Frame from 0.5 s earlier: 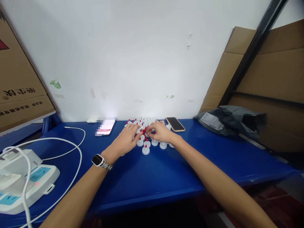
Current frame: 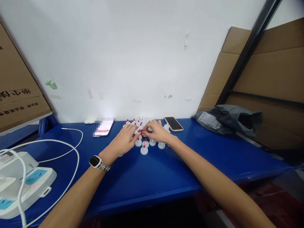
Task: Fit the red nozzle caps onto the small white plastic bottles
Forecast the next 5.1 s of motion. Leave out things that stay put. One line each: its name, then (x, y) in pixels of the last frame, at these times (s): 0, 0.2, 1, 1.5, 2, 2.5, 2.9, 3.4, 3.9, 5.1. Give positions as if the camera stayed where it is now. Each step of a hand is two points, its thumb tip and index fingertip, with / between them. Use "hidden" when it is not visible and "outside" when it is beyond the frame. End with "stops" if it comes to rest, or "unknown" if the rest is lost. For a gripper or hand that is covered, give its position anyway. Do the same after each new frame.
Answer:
small red nozzle cap: (143, 132) (143, 125) (145, 128) hidden hidden hidden hidden hidden hidden hidden
white plastic nozzle top: hidden hidden hidden (150, 127) (142, 126) (138, 130) (137, 130) (138, 130) (138, 130) (137, 135)
small red nozzle cap: hidden hidden hidden hidden hidden hidden (143, 132) (143, 129) (140, 126) (141, 132)
left hand: (141, 133)/(139, 135) (141, 134)/(140, 136) (143, 131)/(143, 121) (141, 131)/(142, 132) (142, 132)/(142, 125) (140, 133)/(140, 129) (140, 133)/(140, 130) (140, 133)/(140, 131) (141, 133)/(142, 128) (140, 136)/(141, 136)
right hand: (143, 132)/(145, 133) (143, 125)/(145, 126) (142, 123)/(148, 126) (148, 125)/(149, 126) (145, 123)/(144, 125) (143, 135)/(143, 133) (143, 135)/(144, 135) (144, 129)/(145, 131) (140, 125)/(142, 126) (144, 133)/(144, 134)

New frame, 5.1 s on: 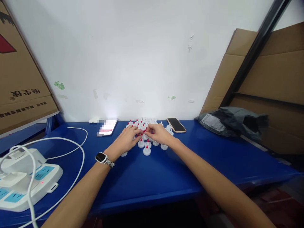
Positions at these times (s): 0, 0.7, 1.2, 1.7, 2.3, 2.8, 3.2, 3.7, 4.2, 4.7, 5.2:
white plastic nozzle top: hidden (152, 125) (141, 129) (141, 131) (141, 130) (141, 130) (143, 130) (144, 124) hidden hidden hidden
small red nozzle cap: hidden hidden hidden (150, 130) (149, 124) (146, 125) (145, 126) hidden hidden hidden hidden
left hand: (143, 136)/(143, 136) (145, 133)/(146, 135) (144, 133)/(144, 126) (145, 134)/(145, 130) (144, 134)/(144, 130) (145, 134)/(146, 130) (146, 134)/(147, 128) (147, 131)/(144, 118) (144, 132)/(145, 129) (145, 134)/(145, 132) (145, 134)/(145, 132)
right hand: (147, 133)/(147, 134) (153, 124)/(153, 123) (146, 123)/(145, 126) (151, 131)/(153, 132) (149, 124)/(149, 124) (146, 125)/(146, 126) (146, 126)/(149, 126) (148, 119)/(153, 121) (154, 125)/(153, 125) (155, 120)/(154, 121) (151, 125)/(151, 125)

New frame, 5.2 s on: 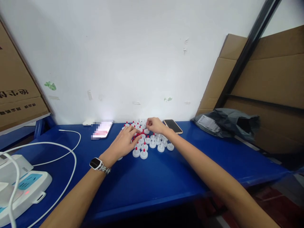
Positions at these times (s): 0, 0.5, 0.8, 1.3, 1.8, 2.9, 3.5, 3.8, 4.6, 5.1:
white plastic nozzle top: (147, 130) (144, 126) (140, 127) (138, 132) (138, 132) (141, 131) hidden hidden hidden hidden
left hand: (141, 136)/(142, 134) (139, 135)/(140, 133) (141, 133)/(140, 124) (141, 136)/(141, 131) (141, 136)/(141, 132) (144, 135)/(144, 122) (142, 134)/(144, 128) (140, 133)/(142, 129) (141, 135)/(140, 133) (140, 136)/(141, 133)
right hand: (148, 127)/(148, 127) (144, 123)/(143, 124) (144, 122)/(144, 123) (147, 133)/(146, 133) (146, 130)/(146, 130) (142, 126)/(148, 128) (148, 131)/(148, 132) (150, 133)/(151, 132) (145, 127)/(145, 129) (144, 132)/(145, 132)

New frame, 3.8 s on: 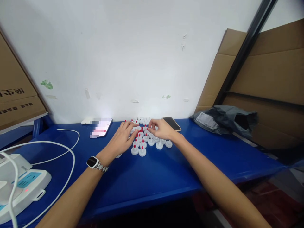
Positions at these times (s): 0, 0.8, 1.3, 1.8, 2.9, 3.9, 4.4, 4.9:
white plastic nozzle top: hidden (136, 129) (136, 130) (136, 130) (138, 122) hidden hidden hidden
small red nozzle cap: hidden hidden (143, 128) (144, 124) (136, 122) hidden hidden hidden
white plastic nozzle top: hidden hidden hidden hidden hidden (145, 121) (135, 127) (132, 129)
left hand: (138, 131)/(141, 126) (139, 133)/(139, 131) (139, 133)/(139, 131) (140, 133)/(140, 130) (138, 129)/(138, 117) (136, 130)/(138, 130) (136, 131)/(136, 127) (136, 131)/(135, 130)
right hand: (149, 130)/(149, 130) (143, 124)/(143, 126) (142, 130)/(143, 130) (143, 122)/(146, 124) (144, 120)/(151, 123) (146, 120)/(146, 120) (136, 122)/(136, 123) (147, 133)/(146, 133)

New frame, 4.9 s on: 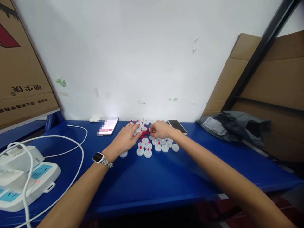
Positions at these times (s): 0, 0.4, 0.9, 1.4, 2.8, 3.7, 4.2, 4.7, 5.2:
white plastic nozzle top: (139, 130) (139, 130) (143, 129) (145, 130) hidden hidden hidden hidden hidden
white plastic nozzle top: hidden hidden hidden hidden (147, 121) (140, 131) (141, 131) (143, 130) (144, 131)
left hand: (143, 132)/(141, 131) (143, 133)/(142, 131) (145, 133)/(144, 131) (148, 134)/(149, 130) (141, 130)/(143, 127) (144, 133)/(143, 131) (144, 134)/(144, 131) (145, 132)/(145, 129) (147, 134)/(147, 132)
right hand: (153, 134)/(152, 134) (150, 133)/(151, 131) (147, 126)/(149, 126) (147, 126)/(150, 127) (148, 120)/(149, 119) (152, 131)/(152, 132) (147, 133)/(148, 133) (151, 124)/(151, 125) (158, 139)/(160, 138)

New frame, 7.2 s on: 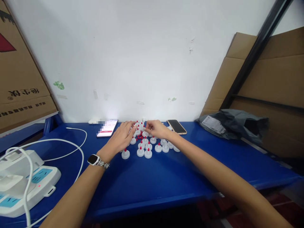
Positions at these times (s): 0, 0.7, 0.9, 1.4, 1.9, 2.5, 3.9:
white plastic nozzle top: hidden (146, 120) (146, 122) (142, 126) (136, 133) (141, 130) (145, 137)
small red nozzle cap: hidden hidden hidden hidden (143, 134) (145, 127) (145, 134)
left hand: (136, 127)/(137, 123) (140, 131)/(142, 129) (139, 131)/(141, 130) (143, 132)/(144, 122) (142, 137)/(137, 135) (143, 131)/(142, 131) (142, 132)/(143, 126)
right hand: (145, 130)/(148, 131) (147, 120)/(147, 118) (147, 121)/(146, 119) (147, 126)/(146, 125) (145, 135)/(144, 134) (146, 128)/(145, 128) (149, 129)/(150, 131)

